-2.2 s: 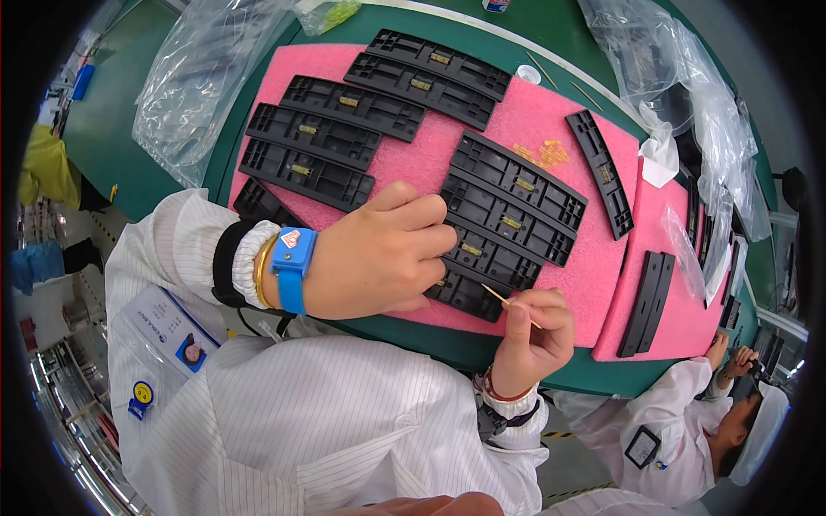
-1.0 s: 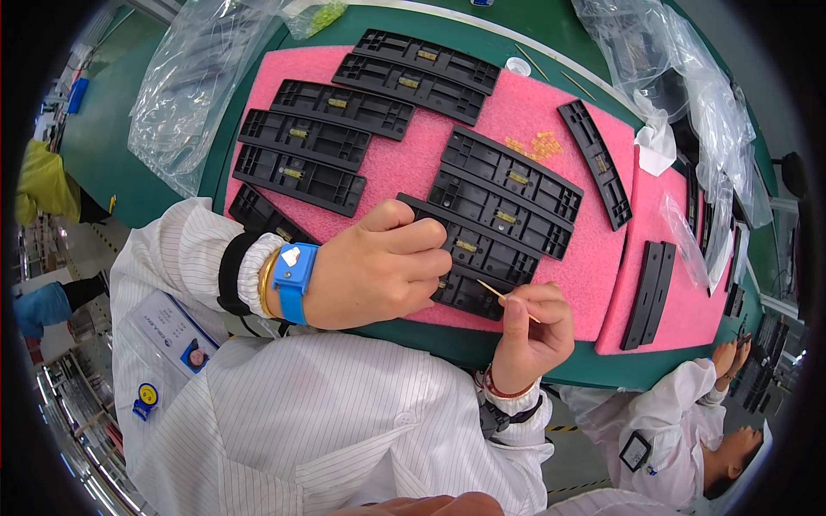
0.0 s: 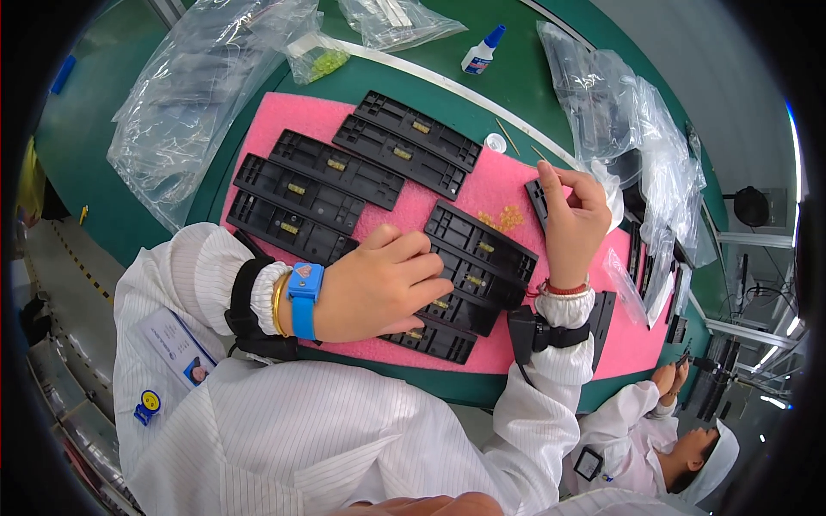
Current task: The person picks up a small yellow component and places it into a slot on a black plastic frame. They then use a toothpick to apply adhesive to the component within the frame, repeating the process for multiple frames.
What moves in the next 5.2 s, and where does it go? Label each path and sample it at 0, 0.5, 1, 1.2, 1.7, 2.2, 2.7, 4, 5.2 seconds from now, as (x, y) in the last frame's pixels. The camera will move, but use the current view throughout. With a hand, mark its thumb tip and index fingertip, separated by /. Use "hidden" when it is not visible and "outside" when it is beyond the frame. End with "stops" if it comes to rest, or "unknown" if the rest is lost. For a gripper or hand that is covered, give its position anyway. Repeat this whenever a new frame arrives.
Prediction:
wooden toothpick: (543, 159) (507, 134) (506, 133) (509, 137) (495, 230) (471, 336) (467, 333) stops
left hand: (408, 327)/(447, 292) (413, 324)/(448, 291) (411, 324)/(446, 292) (409, 325)/(444, 294) (408, 321)/(444, 293) (409, 317)/(435, 302) stops
right hand: (542, 169)/(549, 176) (510, 138)/(520, 143) (507, 137)/(518, 143) (516, 136)/(526, 144) (600, 296)/(590, 301) (466, 335)/(480, 345) (460, 333)/(475, 344) stops

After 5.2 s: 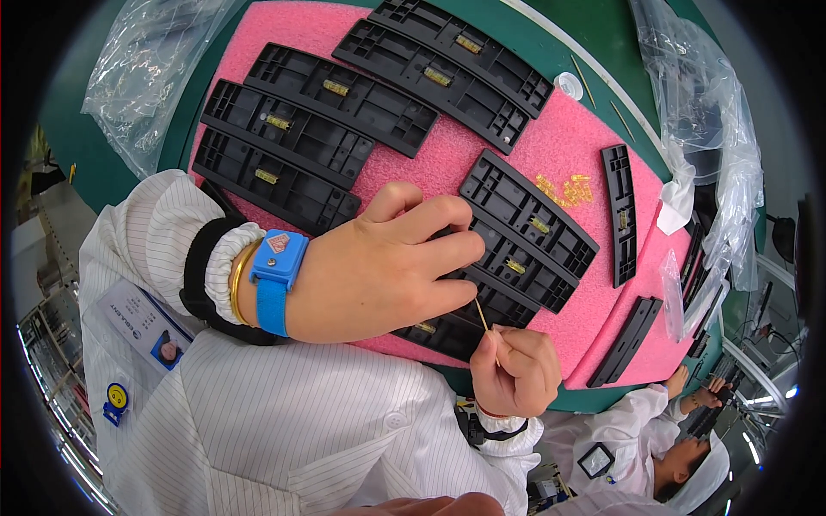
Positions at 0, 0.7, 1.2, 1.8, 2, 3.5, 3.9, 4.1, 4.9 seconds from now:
wooden toothpick: (485, 326) (485, 327) (484, 327) (487, 325) (487, 326) (523, 313) (517, 313) (517, 313) (508, 322)
right hand: (476, 328)/(493, 347) (484, 329)/(495, 347) (474, 329)/(491, 347) (480, 326)/(494, 345) (477, 327)/(494, 346) (532, 327)/(533, 328) (521, 322)/(527, 326) (520, 322)/(525, 326) (518, 324)/(520, 337)

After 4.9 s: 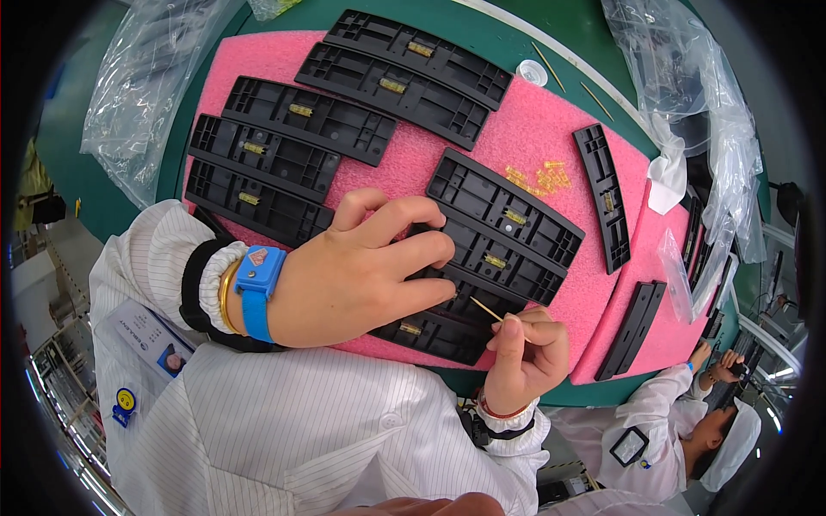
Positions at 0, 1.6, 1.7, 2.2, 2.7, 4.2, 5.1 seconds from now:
wooden toothpick: (497, 317) (496, 315) (495, 314) (496, 315) (495, 314) (509, 300) (590, 96)
right hand: (506, 318)/(511, 332) (504, 317)/(509, 330) (501, 316)/(509, 330) (503, 317)/(510, 331) (506, 316)/(509, 331) (520, 300)/(524, 315) (601, 92)/(601, 105)

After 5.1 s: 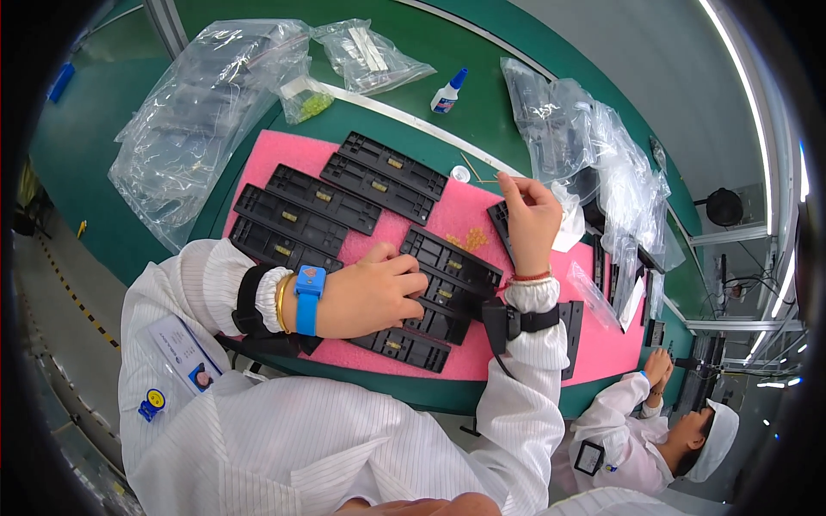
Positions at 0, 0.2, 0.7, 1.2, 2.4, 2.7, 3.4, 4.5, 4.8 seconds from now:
wooden toothpick: (496, 181) (470, 167) (467, 162) (470, 164) (462, 324) (455, 325) stops
black plastic frame with yellow insert: (444, 294) (444, 294) (444, 294) (444, 294) (429, 303) stops
left hand: (391, 327)/(412, 316) (392, 330)/(412, 318) (393, 330)/(413, 318) (393, 333)/(414, 322) (394, 335)/(428, 302) stops
right hand: (502, 177)/(504, 185) (479, 164)/(485, 173) (468, 163)/(476, 171) (473, 163)/(482, 172) (459, 325)/(474, 332) (451, 328)/(467, 333) (454, 325)/(464, 331) (445, 329)/(461, 330) (445, 329)/(461, 331)

